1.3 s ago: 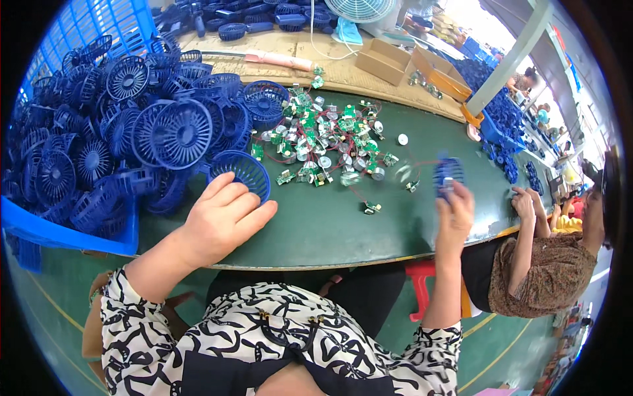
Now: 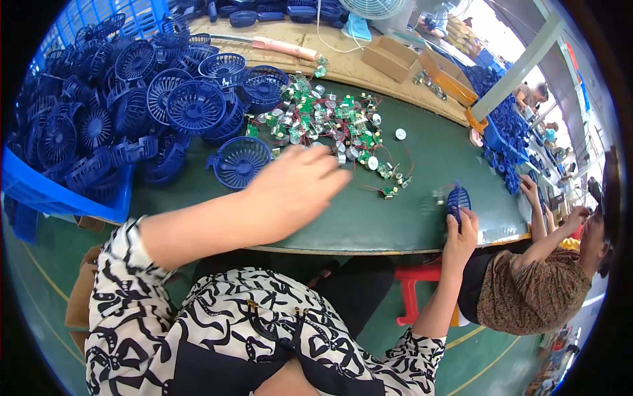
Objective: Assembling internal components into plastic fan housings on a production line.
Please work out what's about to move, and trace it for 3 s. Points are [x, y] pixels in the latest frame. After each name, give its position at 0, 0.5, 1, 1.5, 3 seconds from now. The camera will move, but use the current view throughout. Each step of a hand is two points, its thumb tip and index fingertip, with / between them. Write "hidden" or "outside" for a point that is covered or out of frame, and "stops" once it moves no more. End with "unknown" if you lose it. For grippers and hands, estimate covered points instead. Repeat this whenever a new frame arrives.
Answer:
blue round fan housing: [242, 162] [255, 192] [279, 214] [315, 239] [317, 237]
small motor wired to green circuit board: [389, 192] [379, 200] [370, 208] [367, 204] [311, 239]
left hand: [317, 205]/[341, 173] [264, 232]/[282, 209] [249, 240]/[254, 206] [277, 247]/[291, 234] [276, 238]/[281, 225]
right hand: [448, 219]/[453, 210] [384, 196]/[386, 188] [388, 178]/[389, 167] [363, 215]/[374, 203] [310, 275]/[309, 245]

